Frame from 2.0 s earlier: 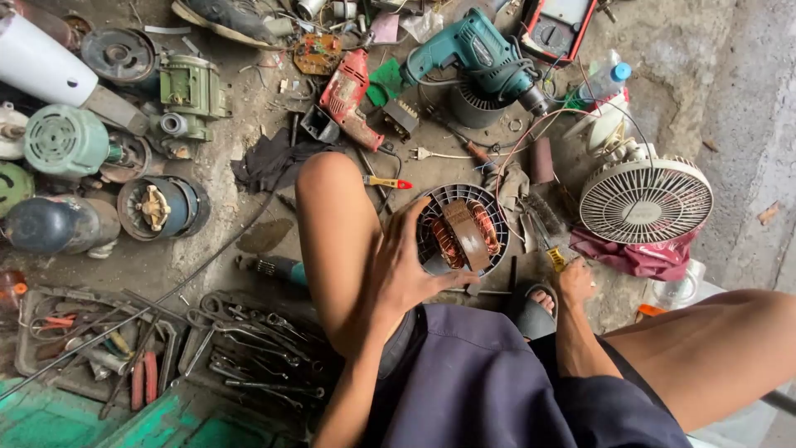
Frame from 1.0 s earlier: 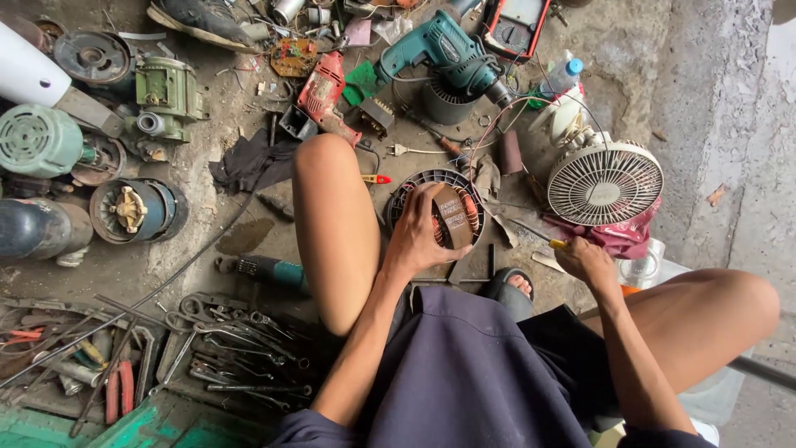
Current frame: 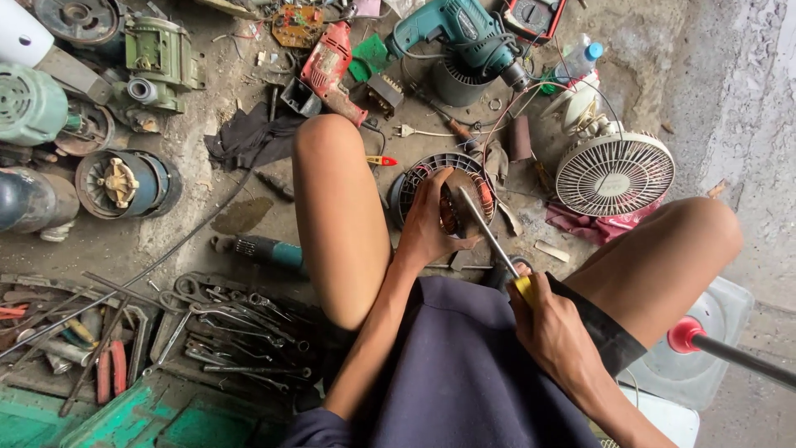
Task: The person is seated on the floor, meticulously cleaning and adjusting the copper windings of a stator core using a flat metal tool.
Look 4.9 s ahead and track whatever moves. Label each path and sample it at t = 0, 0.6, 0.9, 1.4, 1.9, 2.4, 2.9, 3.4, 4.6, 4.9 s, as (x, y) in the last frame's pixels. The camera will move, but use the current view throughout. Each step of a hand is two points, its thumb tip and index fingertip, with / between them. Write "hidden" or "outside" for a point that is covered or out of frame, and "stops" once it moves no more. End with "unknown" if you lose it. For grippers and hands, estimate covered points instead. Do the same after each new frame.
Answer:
wire brush with yellow handle: (496, 245) (480, 189) (482, 215) (472, 165) (540, 124) (553, 210) stops
flat rusty metal file: hidden hidden hidden hidden hidden hidden hidden (560, 212) (477, 208) (482, 224)
left hand: (478, 239)/(449, 170) (477, 242)/(448, 169) (483, 236)/(450, 170) (477, 243)/(448, 170) (479, 242)/(451, 172) (473, 205)/(455, 170) (495, 236)/(463, 169) (493, 246)/(457, 169) (478, 240)/(460, 171) (474, 240)/(458, 168)
right hand: (511, 295)/(528, 292) (480, 237)/(492, 234) (492, 270)/(505, 271) (477, 218)/(487, 216) (536, 170)/(551, 176) (527, 241)/(546, 241) (473, 250)/(483, 254) (561, 226)/(573, 235) (478, 254)/(476, 214) (481, 270)/(480, 232)

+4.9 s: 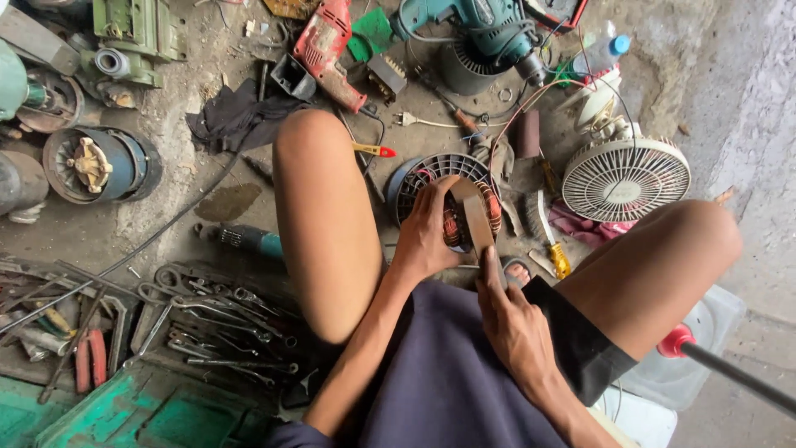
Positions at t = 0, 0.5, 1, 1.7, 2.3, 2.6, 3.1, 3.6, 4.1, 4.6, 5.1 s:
flat rusty metal file: (483, 240) (465, 210) (468, 211) (475, 211) (519, 193) (528, 207) (515, 216) (555, 190) (488, 242) (477, 228) (480, 230)
left hand: (472, 253)/(458, 176) (466, 251)/(446, 180) (470, 250)/(447, 184) (468, 246)/(452, 180) (482, 256)/(460, 180) (486, 254)/(461, 177) (485, 252)/(459, 175) (488, 259)/(460, 176) (483, 257)/(460, 175) (476, 255)/(459, 177) (476, 250)/(455, 180)
right hand: (479, 291)/(480, 249) (471, 268)/(472, 224) (473, 265)/(471, 222) (478, 262)/(478, 218) (533, 238)/(524, 208) (557, 249)/(534, 232) (539, 240)/(529, 237) (576, 213)/(559, 211) (487, 277)/(522, 222) (493, 278)/(472, 237) (489, 289)/(484, 245)

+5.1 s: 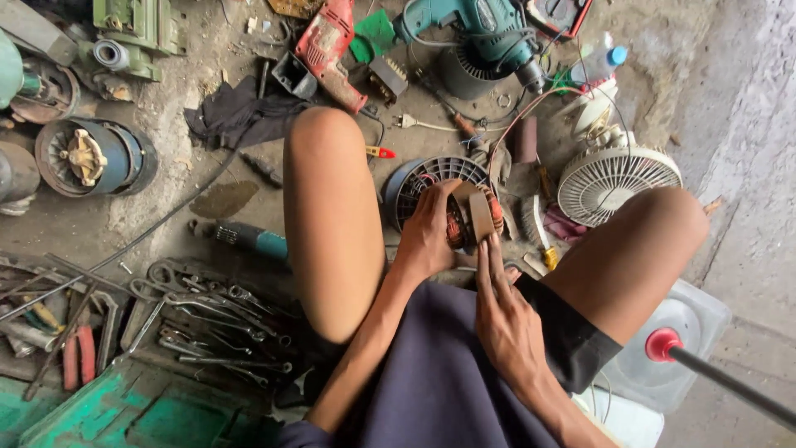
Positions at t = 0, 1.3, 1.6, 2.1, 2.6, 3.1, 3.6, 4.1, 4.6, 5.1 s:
stator core with copper windings: (471, 218) (475, 211) (473, 216) (473, 216) (472, 207) (473, 229) (476, 218) (487, 225) (497, 226) (494, 214)
flat rusty metal file: (484, 233) (488, 230) (486, 216) (484, 227) (476, 209) (484, 244) (653, 173) (659, 179) (682, 185) (651, 212)
left hand: (478, 252)/(459, 182) (458, 236)/(463, 172) (479, 257)/(464, 178) (460, 237)/(461, 178) (446, 233)/(454, 174) (454, 245)/(462, 191) (493, 261)/(467, 179) (506, 272)/(476, 184) (512, 270)/(486, 189) (515, 255)/(482, 175)
right hand: (491, 292)/(488, 247) (506, 292)/(487, 243) (498, 276)/(483, 226) (491, 288)/(480, 242) (487, 269)/(473, 219) (493, 298)/(480, 253) (635, 229)/(657, 180) (638, 229)/(661, 188) (659, 239)/(676, 197) (644, 247)/(648, 219)

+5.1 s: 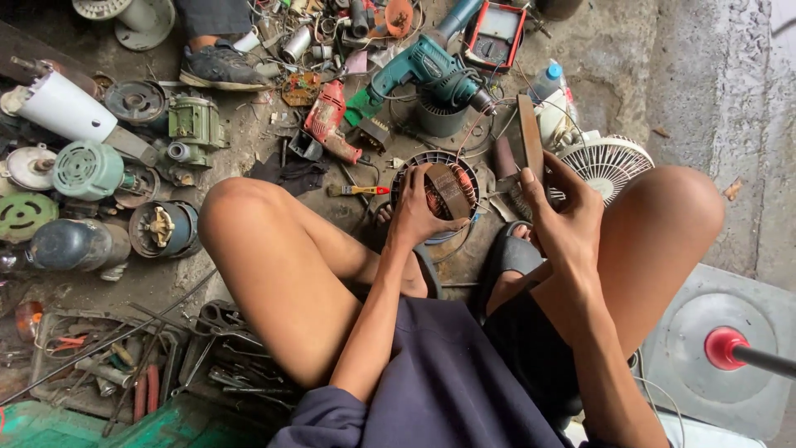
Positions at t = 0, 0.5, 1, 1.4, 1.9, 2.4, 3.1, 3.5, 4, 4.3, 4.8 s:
stator core with copper windings: (448, 192) (437, 186) (433, 175) (433, 176) (437, 177) (443, 180) (444, 183) stops
flat rusty metal file: (532, 146) (463, 188) (447, 184) (444, 189) (446, 188) (430, 163) (449, 182) (443, 184) (436, 169) stops
left hand: (471, 223)/(433, 162) (461, 215)/(425, 151) (456, 206)/(424, 145) (449, 208)/(421, 143) (445, 204)/(423, 144) (444, 207)/(426, 154) (459, 219)/(436, 153) (450, 209)/(429, 155) (450, 216)/(420, 159) (453, 219)/(428, 159) (430, 208)/(425, 157)
right hand: (530, 173)/(539, 155) (482, 199)/(479, 193) (458, 215)/(452, 187) (459, 240)/(443, 194) (460, 237)/(446, 194) (444, 205)/(426, 170) (463, 226)/(446, 189) (463, 232)/(443, 188) (460, 217)/(436, 174) (454, 209)/(436, 172) (453, 215)/(433, 176)

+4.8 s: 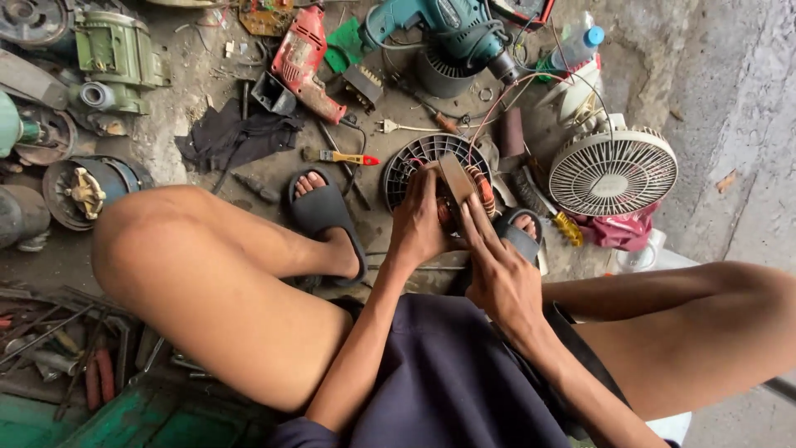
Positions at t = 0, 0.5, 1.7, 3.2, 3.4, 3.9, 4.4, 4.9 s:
stator core with copper windings: (463, 202) (456, 209) (456, 203) (452, 207) (454, 216) (447, 212) (449, 219) (453, 208)
flat rusty metal file: (464, 194) (482, 252) (452, 201) (447, 168) (471, 246) (448, 203) (451, 214) (460, 223)
left hand: (441, 224)/(442, 165) (475, 246)/(445, 174) (454, 228)/(438, 175) (461, 244)/(436, 175) (474, 258)/(443, 184) (427, 226)/(429, 186) (433, 226)/(429, 187) (458, 253)/(436, 179)
right hand: (479, 252)/(460, 205) (500, 308)/(481, 264) (462, 248)/(442, 209) (461, 226)/(446, 184) (486, 306)/(460, 260) (463, 276)/(446, 215) (465, 272)/(452, 227) (474, 288)/(456, 244)

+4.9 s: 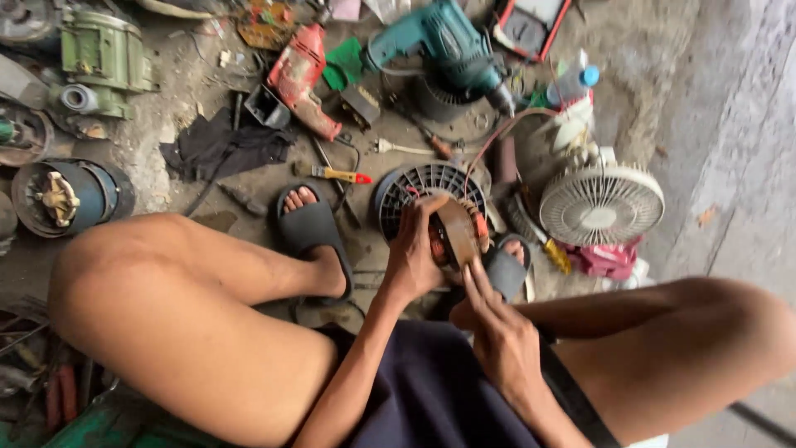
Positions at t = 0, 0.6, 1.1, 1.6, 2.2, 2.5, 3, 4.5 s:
stator core with copper windings: (456, 233) (458, 246) (456, 241) (457, 234) (451, 242) (455, 241) (467, 233) (466, 218)
flat rusty metal file: (465, 250) (470, 259) (465, 256) (456, 221) (619, 204) (573, 209) (574, 207) (569, 198)
left hand: (459, 277)/(442, 204) (465, 290)/(451, 211) (452, 264)/(447, 209) (448, 248)/(430, 197) (470, 251)/(445, 204) (462, 241)/(448, 201) (493, 277)/(457, 190) (488, 259)/(457, 176)
right hand: (476, 317)/(460, 273) (488, 321)/(466, 272) (482, 325)/(466, 267) (471, 280)/(459, 234) (611, 240)/(603, 220) (568, 237)/(567, 222) (578, 236)/(573, 222) (568, 228)/(571, 213)

